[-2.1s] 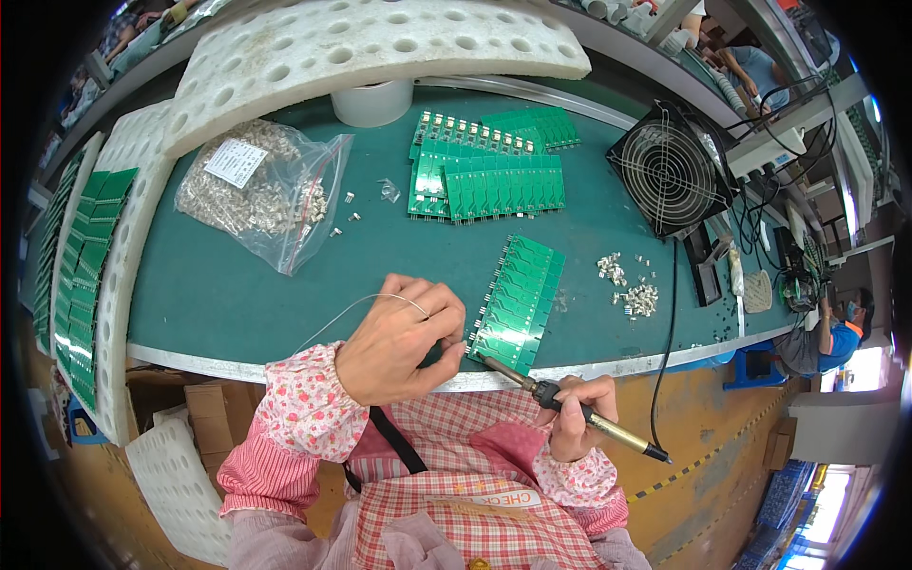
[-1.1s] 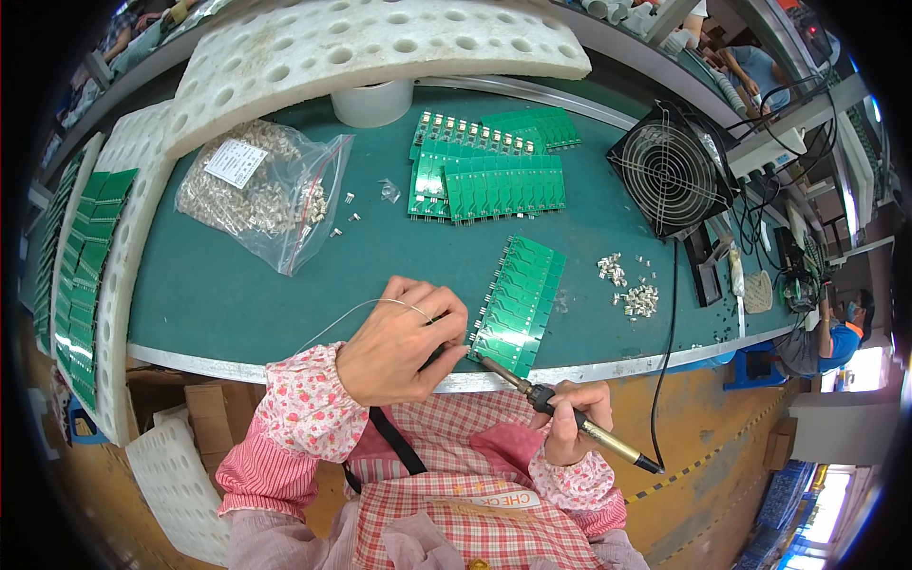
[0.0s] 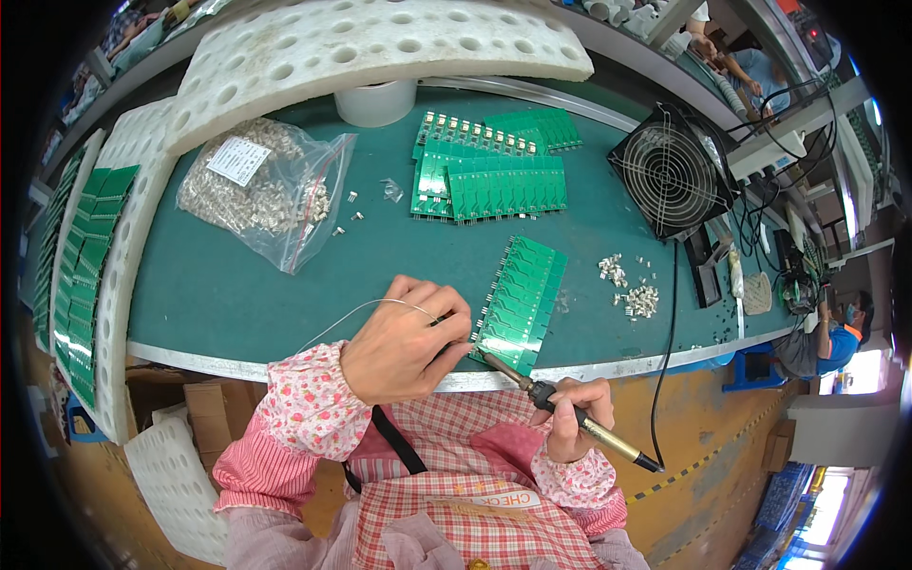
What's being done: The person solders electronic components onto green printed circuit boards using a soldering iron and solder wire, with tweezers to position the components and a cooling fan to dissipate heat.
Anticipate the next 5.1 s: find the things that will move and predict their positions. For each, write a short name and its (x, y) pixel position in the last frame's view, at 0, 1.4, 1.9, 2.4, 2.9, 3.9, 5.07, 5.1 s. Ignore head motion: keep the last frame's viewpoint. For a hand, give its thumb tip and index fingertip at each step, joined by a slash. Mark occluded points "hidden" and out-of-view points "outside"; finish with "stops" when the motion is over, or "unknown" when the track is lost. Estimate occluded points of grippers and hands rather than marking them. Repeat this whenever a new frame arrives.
soldering iron: (563, 406) (545, 385) (584, 317) (618, 324) (640, 329) (619, 338) stops
solder wire: (385, 299) (420, 376) (361, 331) (412, 320) (421, 300) (415, 291) stops
green circuit board panel: (520, 304) (520, 304) (520, 304) (555, 286) (535, 306) (524, 305) stops
left hand: (461, 351)/(459, 339) (488, 409)/(482, 400) (412, 338)/(405, 367) (478, 361)/(463, 320) (456, 334)/(453, 310) (450, 315)/(445, 297) (444, 308)/(440, 296) (444, 309)/(441, 296)
right hand: (555, 399)/(561, 394) (509, 415)/(517, 400) (539, 330)/(570, 286) (571, 320)/(622, 289) (601, 326)/(643, 302) (582, 336)/(614, 317) (576, 338)/(605, 318) (576, 337)/(605, 317)

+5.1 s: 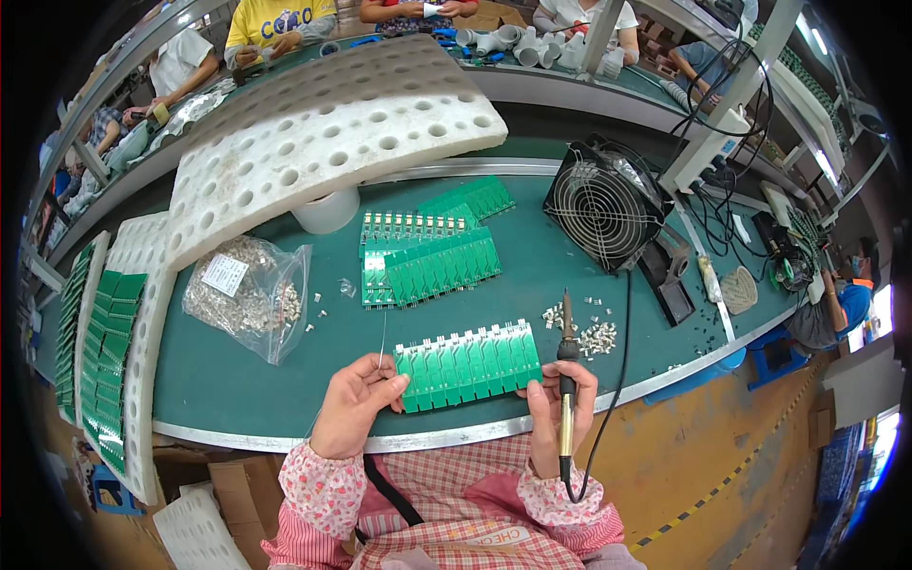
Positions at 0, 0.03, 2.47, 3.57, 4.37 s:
soldering iron: (567, 382) (568, 382) (553, 375) (542, 393) (573, 377)
solder wire: (376, 375) (377, 375) hidden hidden (367, 306)
green circuit board panel: (467, 366) (468, 366) (142, 276) (113, 286) (136, 271)
green circuit board panel: (443, 266) (443, 266) (443, 266) (443, 266) (476, 363)
left hand: (402, 380)/(400, 370) (402, 381)/(401, 370) (150, 263)/(154, 263) (122, 258)/(127, 256) (439, 376)/(488, 325)
right hand: (531, 388)/(556, 364) (530, 387)/(556, 364) (527, 379)/(541, 362) (518, 383)/(528, 371) (530, 387)/(557, 363)

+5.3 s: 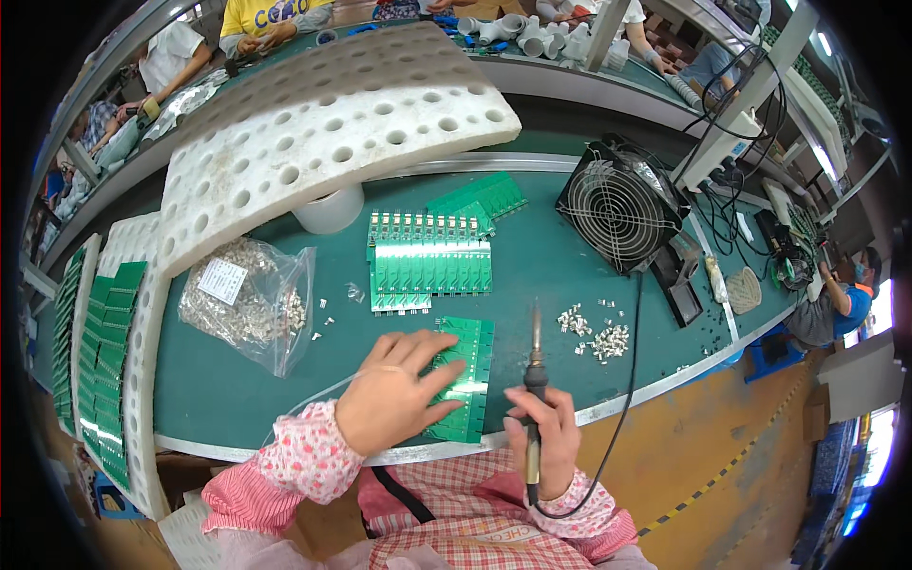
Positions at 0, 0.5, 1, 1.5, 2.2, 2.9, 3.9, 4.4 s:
soldering iron: (534, 399) (555, 362) (561, 358) (542, 359) (536, 365) stops
solder wire: (349, 378) (346, 326) (359, 326) (361, 329) (362, 333) stops
left hand: (455, 408)/(460, 369) (407, 345)/(397, 355) (427, 338)/(419, 342) (424, 343)/(407, 354) (434, 344)/(419, 350) (435, 341)/(418, 347) (436, 341)/(424, 343) (436, 340)/(425, 342)
right hand: (496, 424)/(506, 396) (525, 381)/(530, 367) (548, 350)/(551, 347) (534, 351)/(537, 351) (525, 358)/(532, 355) stops

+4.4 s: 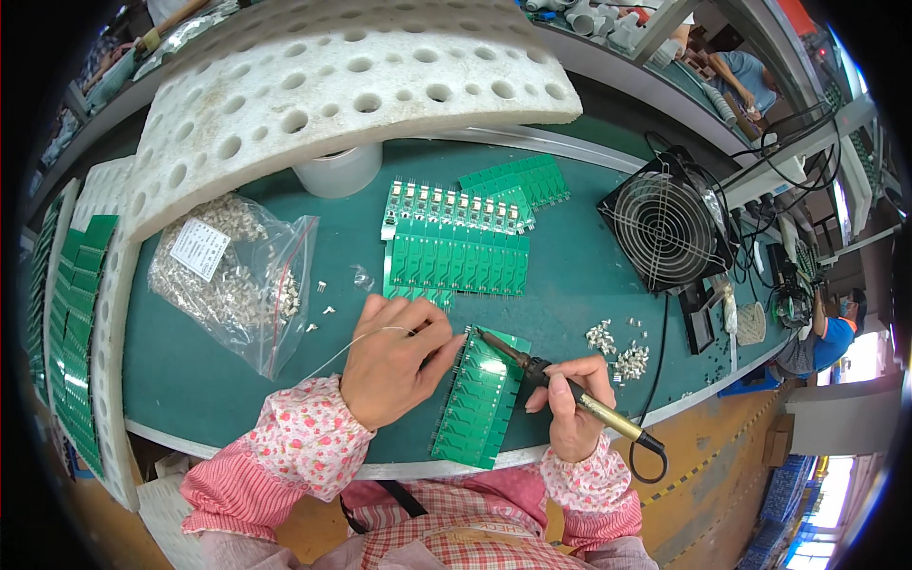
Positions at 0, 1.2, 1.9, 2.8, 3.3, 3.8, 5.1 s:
soldering iron: (561, 383) (562, 394) (564, 393) (576, 398) (562, 393) (571, 424) (560, 409)
left hand: (455, 344)/(443, 345) (448, 353)/(434, 363) (450, 352)/(439, 357) (447, 351)/(436, 356) (455, 352)/(444, 352) (447, 359)/(435, 363) (450, 364)/(441, 363)
right hand: (549, 375)/(554, 369) (549, 384)/(553, 381) (552, 381)/(555, 378) (567, 387)/(568, 384) (548, 381)/(550, 379) (571, 420)/(574, 412) (552, 400)/(554, 397)

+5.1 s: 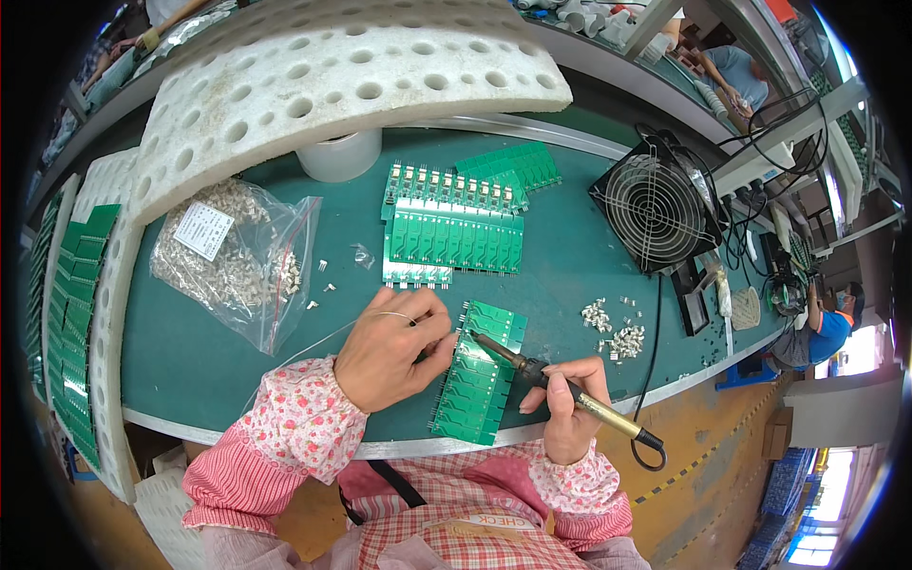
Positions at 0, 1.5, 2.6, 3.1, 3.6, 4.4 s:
soldering iron: (559, 385) (556, 401) (552, 398) (546, 398) (561, 401) (550, 406)
solder wire: (368, 313) (369, 320) (370, 320) (371, 322) (365, 316) (376, 330)
left hand: (448, 342)/(439, 340) (444, 353)/(433, 354) (448, 352)/(437, 351) (449, 353)/(442, 349) (437, 348)/(431, 343) (442, 369)/(437, 363)
right hand: (550, 375)/(552, 373) (550, 390)/(551, 386) (553, 389)/(550, 385) (541, 387)/(542, 383) (556, 391)/(556, 387) (546, 396)/(545, 395)

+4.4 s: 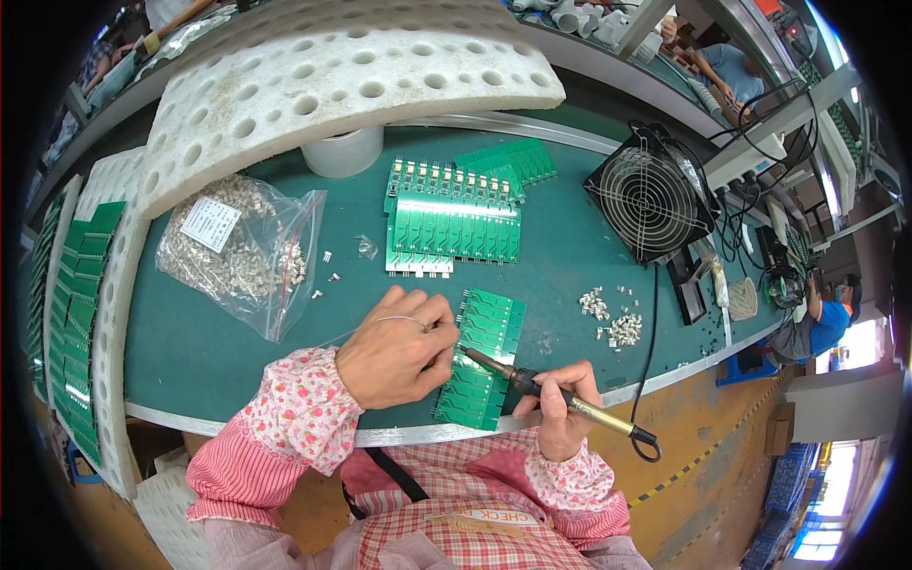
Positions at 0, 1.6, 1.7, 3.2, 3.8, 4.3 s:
soldering iron: (550, 392) (544, 416) (536, 421) (546, 404) stops
solder wire: (379, 319) (408, 404) (419, 418) (348, 352) stops
left hand: (444, 357)/(438, 350) (451, 404)/(444, 399) (463, 422)/(456, 418) (430, 365)/(414, 377) (428, 365)/(414, 374) (436, 363)/(420, 372)
right hand: (546, 381)/(546, 381) (523, 422)/(534, 407) (510, 427)/(520, 411) (535, 394)/(542, 390) (531, 402)/(540, 393) (532, 395)/(539, 388)

